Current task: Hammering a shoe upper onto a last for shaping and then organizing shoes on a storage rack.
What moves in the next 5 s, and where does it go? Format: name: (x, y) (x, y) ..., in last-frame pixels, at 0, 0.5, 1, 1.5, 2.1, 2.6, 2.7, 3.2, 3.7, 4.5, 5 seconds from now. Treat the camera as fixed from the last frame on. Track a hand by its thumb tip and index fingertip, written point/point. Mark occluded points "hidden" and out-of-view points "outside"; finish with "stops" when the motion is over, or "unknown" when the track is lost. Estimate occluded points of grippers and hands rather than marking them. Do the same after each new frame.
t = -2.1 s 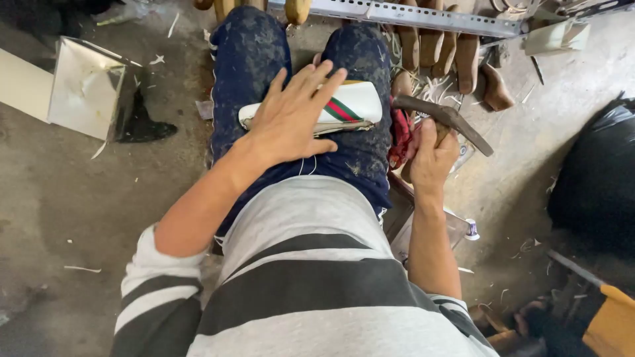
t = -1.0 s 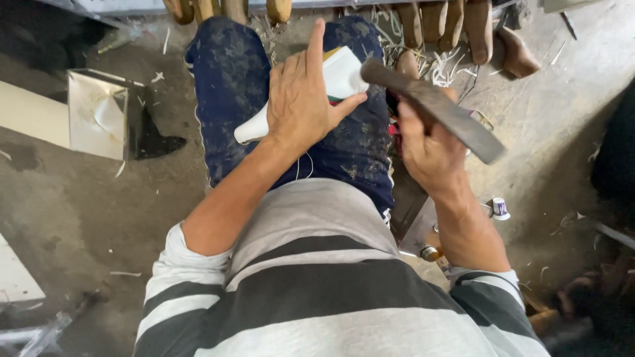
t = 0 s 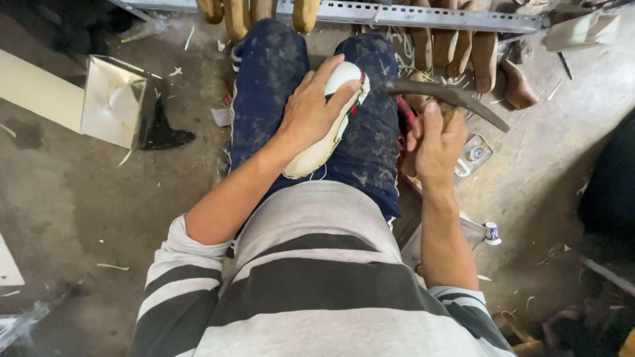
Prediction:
cobbler's hammer with wooden handle: (446, 96) (379, 88) (435, 79) (442, 96) (378, 86) (321, 106) (344, 104) (323, 105) (301, 122) (385, 131) (375, 146)
white slip-on shoe with green-red stripes on a wooden last: (325, 121) (313, 126) (315, 125) (300, 110) (294, 120) (279, 115) (283, 116) (282, 118) (282, 117) (277, 127) (282, 131)
left hand: (352, 83)/(343, 56) (343, 99)/(332, 57) (336, 101)/(328, 58) (289, 99)/(245, 54) (228, 98)/(276, 89) (217, 97)/(268, 88) (216, 95)/(267, 90) (217, 95)/(268, 89) (217, 96)/(265, 90) (301, 141)/(291, 117) (306, 153)/(302, 83)
right hand: (433, 102)/(421, 116) (358, 106)/(369, 93) (411, 86)/(398, 99) (424, 102)/(406, 129) (355, 104)/(347, 103) (308, 119)/(324, 142) (328, 112)/(323, 105) (306, 116)/(316, 130) (286, 128)/(292, 113) (364, 133)/(362, 154) (350, 161)/(354, 138)

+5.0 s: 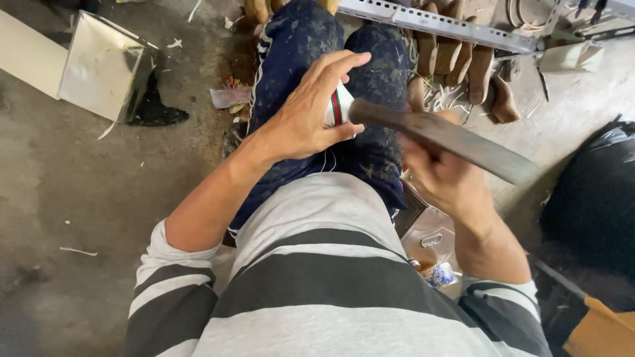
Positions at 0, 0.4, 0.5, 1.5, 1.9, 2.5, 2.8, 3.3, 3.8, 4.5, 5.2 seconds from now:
cobbler's hammer with wooden handle: (432, 131) (407, 109) (445, 103) (398, 111) (428, 98) (392, 96) (434, 90) (412, 149) (391, 159) (466, 103) (477, 77)
white slip-on shoe with green-red stripes on a wooden last: (339, 105) (334, 112) (332, 108) (314, 110) (339, 93) (329, 97) (336, 118) (357, 94) (369, 83) (368, 86) (363, 100)
left hand: (365, 130)/(366, 59) (360, 130)/(355, 49) (357, 127)/(351, 46) (309, 127)/(313, 93) (322, 113)/(315, 84) (315, 119)/(307, 91) (311, 142)/(298, 117) (323, 124)/(313, 85) (351, 113)/(347, 68) (383, 107)/(377, 79) (364, 123)/(378, 113)
right hand: (405, 143)/(408, 121) (391, 122)/(397, 96) (418, 110)/(402, 126) (381, 117)/(379, 148) (399, 106)/(395, 128) (367, 102)/(374, 90) (412, 95)/(407, 105) (392, 152)/(395, 144) (373, 165)/(374, 150) (432, 102)/(444, 98) (453, 85)/(454, 90)

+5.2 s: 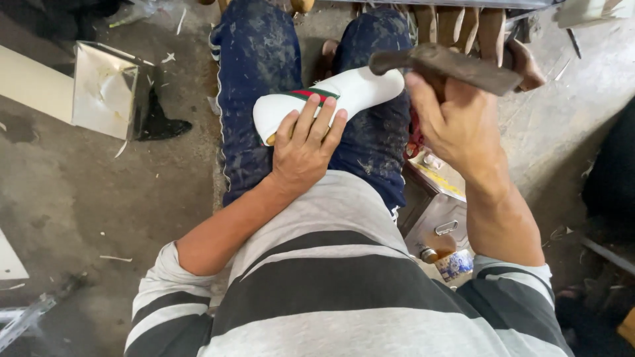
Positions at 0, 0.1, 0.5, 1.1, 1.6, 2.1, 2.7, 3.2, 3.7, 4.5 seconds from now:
cobbler's hammer with wooden handle: (439, 61) (423, 66) (435, 44) (411, 112) (390, 131) (395, 122) (431, 87) (444, 112) (432, 100) (402, 116)
white slip-on shoe with green-red stripes on a wooden last: (325, 101) (325, 106) (329, 103) (336, 88) (329, 83) (318, 60) (319, 61) (333, 93) (336, 86) (332, 82)
left hand: (331, 124)/(343, 113) (331, 131)/(346, 116) (343, 132)/(345, 113) (345, 89)/(335, 68) (330, 49)/(315, 61) (306, 7)/(296, 40) (311, 5)/(297, 38) (346, 117)/(335, 75) (342, 107)/(333, 79) (338, 90)/(328, 65)
right hand: (411, 75)/(418, 78) (398, 86)/(400, 71) (408, 59)/(420, 72) (392, 117)/(393, 136) (373, 137)/(385, 128) (376, 125)/(384, 119) (410, 94)/(410, 92) (424, 119)/(415, 130) (411, 103)/(427, 67) (384, 124)/(385, 129)

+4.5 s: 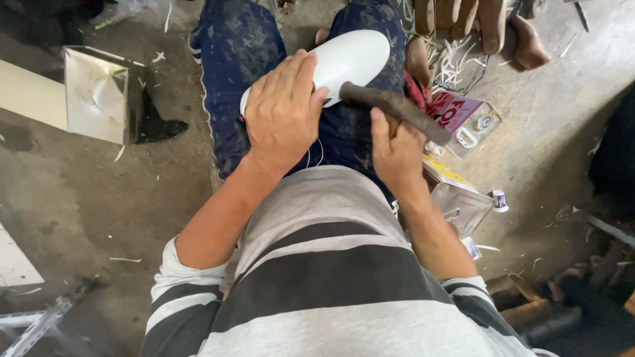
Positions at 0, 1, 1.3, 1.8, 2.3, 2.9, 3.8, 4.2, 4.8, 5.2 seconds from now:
cobbler's hammer with wooden handle: (395, 105) (407, 103) (431, 103) (408, 100) (410, 83) (415, 84) (450, 80) (410, 51) (409, 83) (414, 100)
white slip-on shoe with green-red stripes on a wooden last: (317, 74) (318, 77) (318, 76) (316, 75) (313, 80) (313, 79) (320, 103) (318, 107) (315, 84) (312, 67)
left hand: (324, 83)/(312, 56) (325, 83)/(314, 52) (325, 84)/(313, 56) (326, 86)/(312, 56) (328, 91)/(314, 62) (328, 89)/(314, 60) (335, 132)/(332, 106) (330, 132)/(332, 117) (335, 94)/(309, 61) (302, 15)/(283, 46)
right hand: (377, 114)/(378, 119) (388, 107)/(398, 93) (408, 103)/(393, 132) (391, 107)/(399, 92) (387, 90)/(405, 56) (394, 91)/(402, 65) (418, 89)/(439, 84) (392, 75)/(418, 90) (389, 93)/(406, 62) (397, 109)/(405, 99)

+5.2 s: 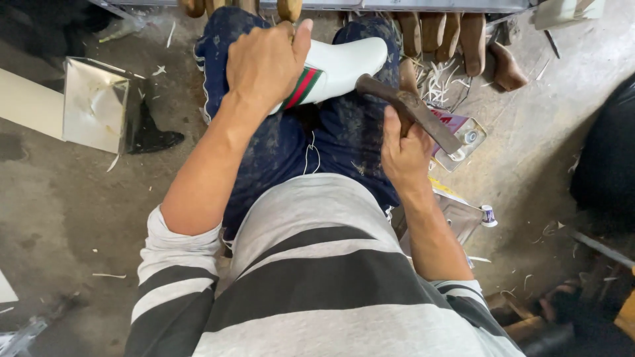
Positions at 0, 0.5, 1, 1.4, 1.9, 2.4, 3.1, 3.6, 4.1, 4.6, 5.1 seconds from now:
cobbler's hammer with wooden handle: (407, 105) (414, 79) (434, 58) (466, 73) outside outside outside stops
white slip-on shoe with green-red stripes on a wooden last: (313, 73) (311, 66) (309, 69) (316, 71) (330, 75) (323, 65) (376, 130) (285, 124) (302, 125) (301, 126) (298, 102)
left hand: (305, 25)/(285, 54) (295, 11)/(273, 57) (295, 16)/(270, 60) (308, 28)/(286, 46) (325, 102)/(312, 46) (324, 95)/(308, 29) (325, 150)/(321, 106) (277, 148)/(302, 119) (299, 155)/(321, 123) (289, 139)/(323, 127) (275, 94)/(320, 95)
right hand: (392, 112)/(399, 105) (392, 90)/(401, 94) (413, 67)/(405, 107) (444, 77)/(431, 111) outside outside (380, 171)/(411, 111) (339, 106)/(338, 89) (326, 124)/(334, 127) (325, 125)/(332, 128) (324, 123)/(330, 120)

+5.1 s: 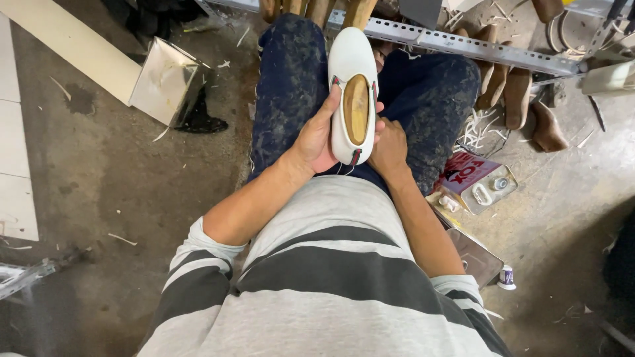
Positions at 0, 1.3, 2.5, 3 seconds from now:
white slip-on shoe with green-red stripes on a wooden last: (352, 96) (347, 107) (355, 114) (358, 110)
left hand: (336, 84)/(373, 94) (344, 82)/(362, 102) (352, 87)/(367, 102) (357, 85)/(370, 100)
right hand: (363, 134)/(370, 133) (396, 111)/(385, 102) (363, 110)/(362, 103) (365, 109)/(367, 101)

